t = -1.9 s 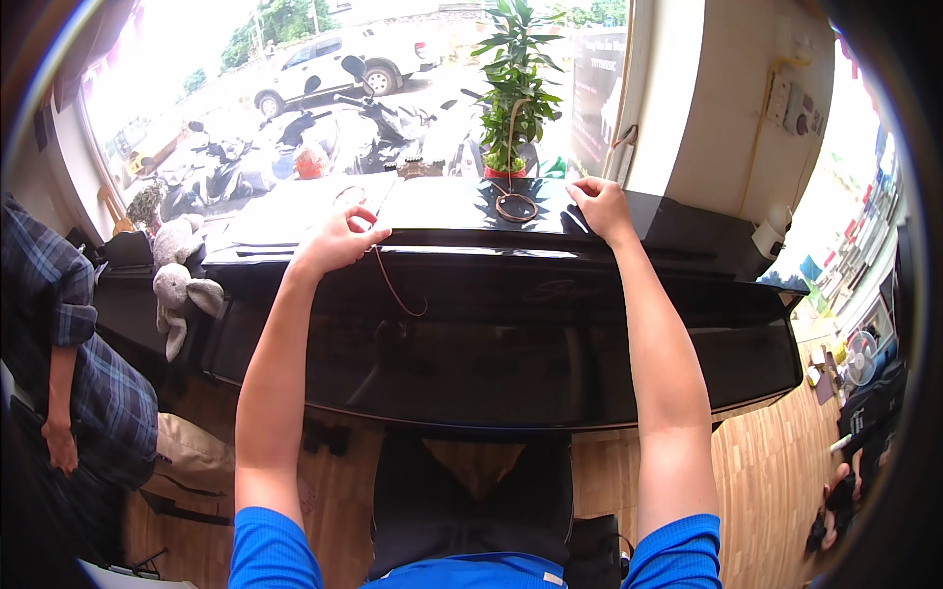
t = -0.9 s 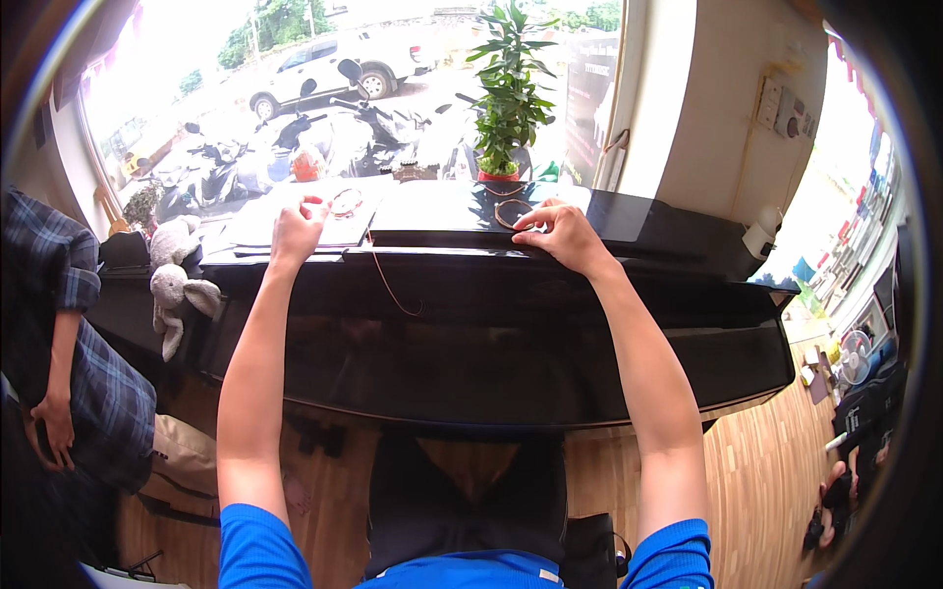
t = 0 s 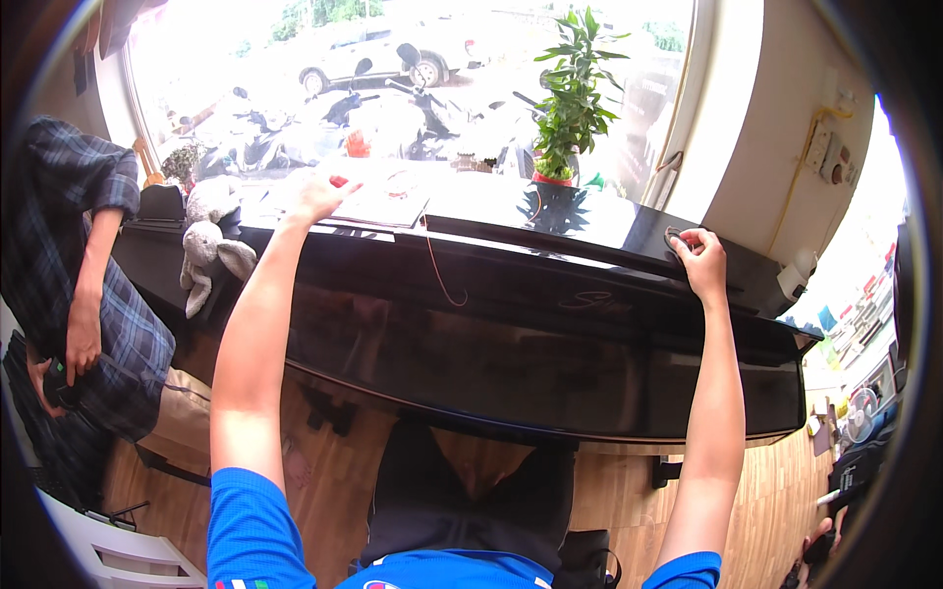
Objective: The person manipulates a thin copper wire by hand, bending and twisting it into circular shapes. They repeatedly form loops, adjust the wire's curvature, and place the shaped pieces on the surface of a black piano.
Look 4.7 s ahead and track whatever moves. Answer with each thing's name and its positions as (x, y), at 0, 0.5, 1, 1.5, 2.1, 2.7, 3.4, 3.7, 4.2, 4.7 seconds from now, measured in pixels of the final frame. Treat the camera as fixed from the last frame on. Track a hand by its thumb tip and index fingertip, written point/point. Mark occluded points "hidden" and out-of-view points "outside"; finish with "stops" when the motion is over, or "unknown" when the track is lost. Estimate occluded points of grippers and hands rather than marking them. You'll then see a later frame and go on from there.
left hand: (356, 188)/(346, 185) (361, 195)/(351, 191) (387, 193)/(382, 186) (385, 173)/(377, 158) (391, 186)/(391, 185) (387, 182)/(391, 181) (395, 178)/(398, 180) (393, 185)/(394, 180) (405, 186)/(410, 184) (395, 177)/(405, 178)
right hand: (678, 239)/(685, 238) (683, 240)/(688, 240) (682, 240)/(687, 241) (684, 241)/(688, 243) (682, 240)/(687, 243) (684, 240)/(687, 243) (685, 241)/(689, 244) (684, 240)/(688, 243) (695, 219)/(691, 237) (392, 214)/(401, 199)

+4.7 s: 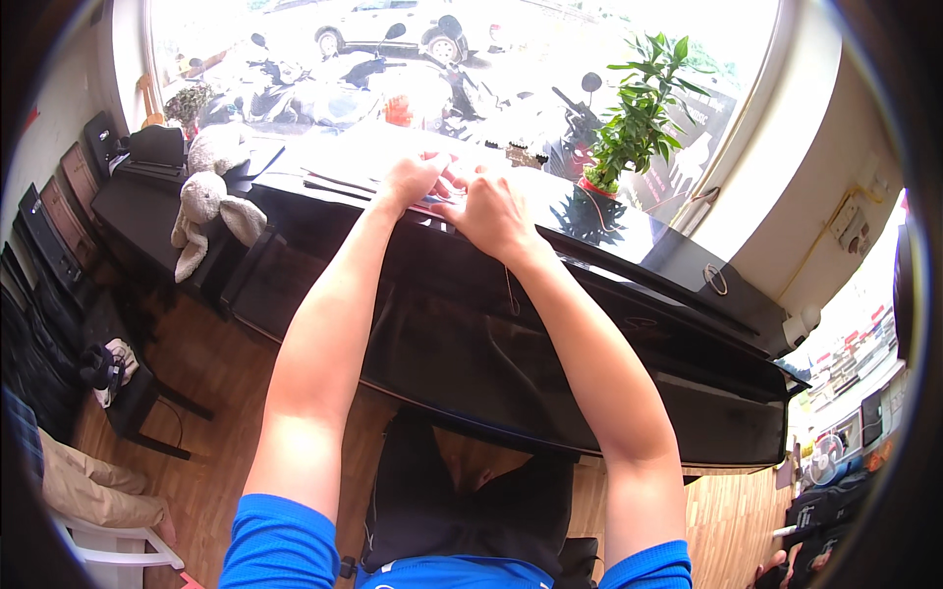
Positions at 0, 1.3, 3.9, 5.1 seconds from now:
coiled copper wire: (449, 184) (574, 332) (562, 362) (584, 359)
left hand: (447, 157)/(454, 160) (443, 160)/(438, 158) (385, 139)/(393, 131) (531, 366)/(542, 350)
right hand: (446, 201)/(457, 185) (588, 311)/(581, 315) (581, 347)/(576, 349) (600, 343)/(589, 343)

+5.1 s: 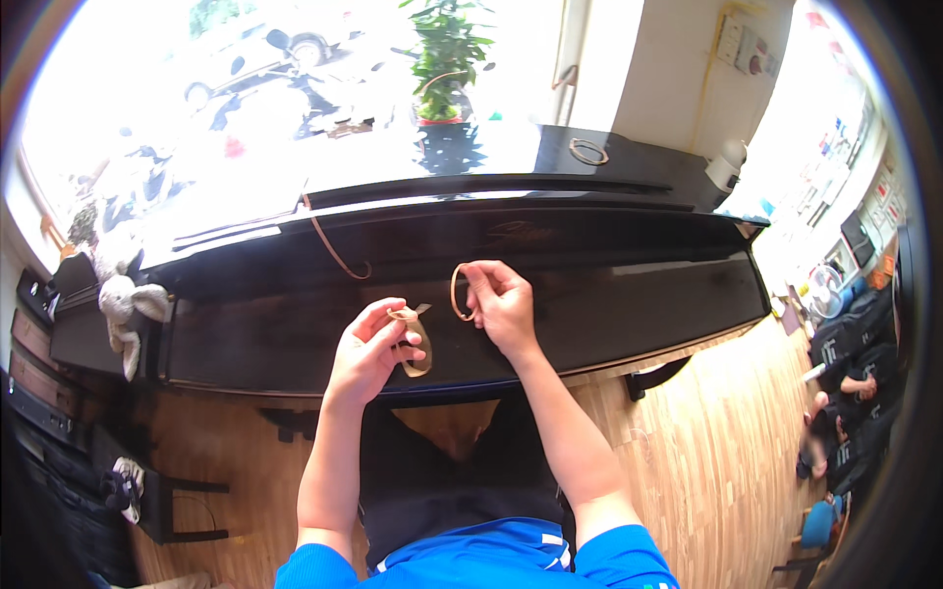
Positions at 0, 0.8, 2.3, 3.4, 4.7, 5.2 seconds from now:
coiled copper wire: (464, 292) (441, 314) (446, 308) (459, 287) (477, 352) (481, 352)
coiled copper wire with loose end: (413, 339) (435, 320) (438, 308) (453, 289) (463, 354) (466, 356)
left hand: (396, 322)/(403, 302) (413, 305)/(424, 285) (239, 192)/(233, 192) (378, 295)/(386, 279) (369, 294)/(381, 282) (380, 293)/(390, 281)
right hand: (469, 270)/(461, 273) (444, 295)/(441, 287) (455, 286)/(451, 287) (474, 268)/(475, 276) (438, 327)/(431, 309) (438, 335)/(431, 317)

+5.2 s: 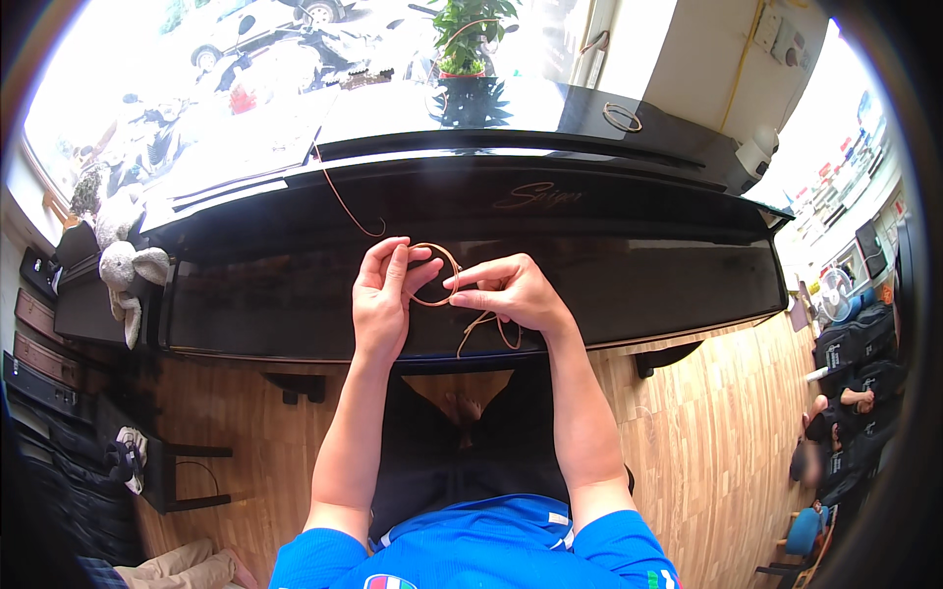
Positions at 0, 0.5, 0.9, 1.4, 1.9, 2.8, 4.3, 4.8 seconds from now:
coiled copper wire: (502, 321) (493, 311) (495, 310) (515, 350) (575, 364) (647, 379) (700, 285) (702, 285)
coiled copper wire with loose end: (486, 324) (480, 313) (484, 311) (504, 338) (571, 357) (650, 378) (704, 281) (703, 282)
coiled copper wire with ball end: (430, 274) (446, 263) (439, 269) (406, 265) (400, 266) (405, 271) (413, 274) (413, 274)
left hand: (396, 252)/(406, 240) (426, 260)/(443, 252) (457, 282)/(454, 257) (436, 274)/(439, 261) (430, 272)/(432, 257) (433, 278)/(436, 263) (442, 279)/(446, 268) (441, 280)/(445, 268)
right hand: (457, 300)/(450, 280) (470, 266)/(476, 267) (470, 261)/(467, 257) (534, 303)/(515, 331) (616, 405)/(609, 385) (652, 395)/(649, 382) (711, 288)/(708, 286) (712, 286)/(713, 285)

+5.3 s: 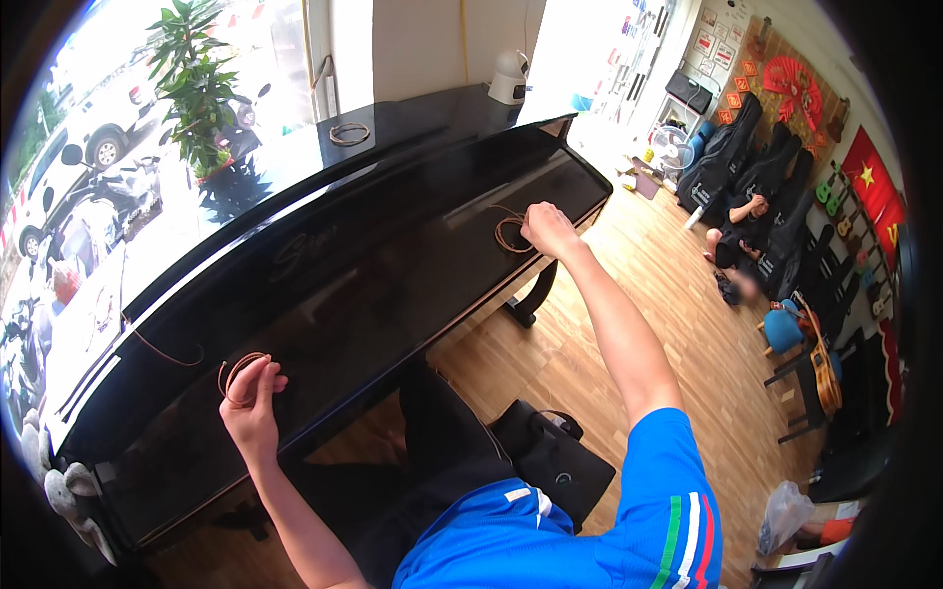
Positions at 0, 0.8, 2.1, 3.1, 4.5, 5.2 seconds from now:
coiled copper wire: (516, 233) (522, 226) (508, 118) (496, 115) stops
coiled copper wire with loose end: (514, 228) (522, 221) (508, 118) (499, 116) stops
coiled copper wire with ball end: (245, 378) (246, 379) (246, 383) (248, 383) (293, 326) (296, 327)
right hand: (528, 227)/(534, 226) (534, 220)/(534, 219) (519, 117)/(520, 125) (546, 120)/(553, 129) (321, 331)/(311, 316) (321, 320)/(314, 312)

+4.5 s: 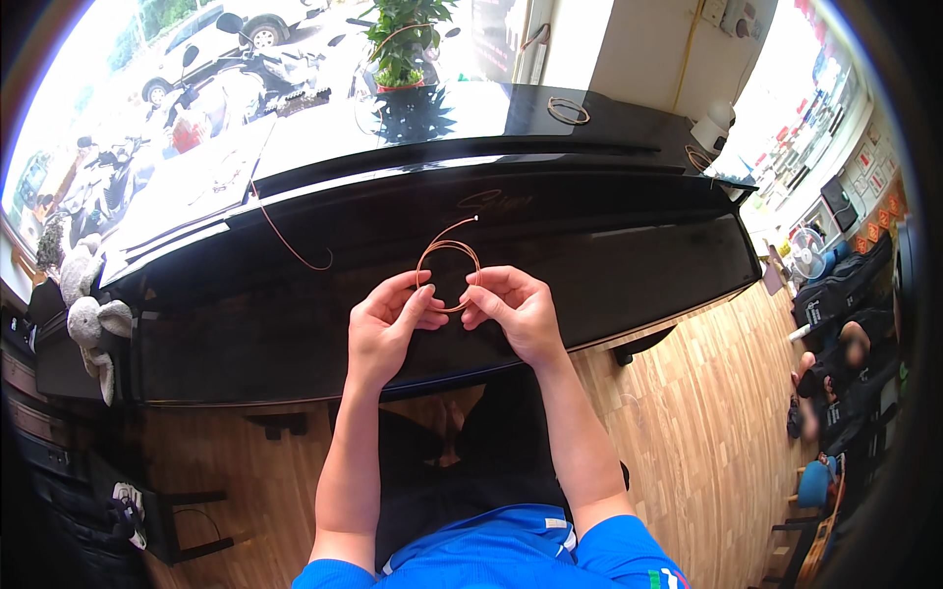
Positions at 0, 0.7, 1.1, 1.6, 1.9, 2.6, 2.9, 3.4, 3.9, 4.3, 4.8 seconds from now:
coiled copper wire with ball end: (448, 275) (451, 278) (457, 293) (459, 299) (462, 315) (438, 322) (439, 328) (434, 323) (424, 315) (435, 313) (446, 318)
left hand: (427, 291)/(429, 275) (422, 288)/(425, 266) (431, 296)/(425, 265) (431, 300)/(428, 270) (428, 299)/(439, 284) (409, 285)/(423, 287) (409, 284)/(427, 291) (398, 278)/(421, 288) (381, 273)/(410, 281) (399, 277)/(420, 282) (410, 284)/(431, 284)
right hand: (476, 293)/(470, 274) (481, 282)/(475, 271) (480, 285)/(476, 259) (480, 292)/(474, 264) (478, 291)/(471, 280) (597, 302)/(463, 274) (495, 293)/(461, 282) (478, 311)/(458, 308) (472, 307)/(455, 304) (472, 307)/(459, 315) (537, 275)/(459, 293)

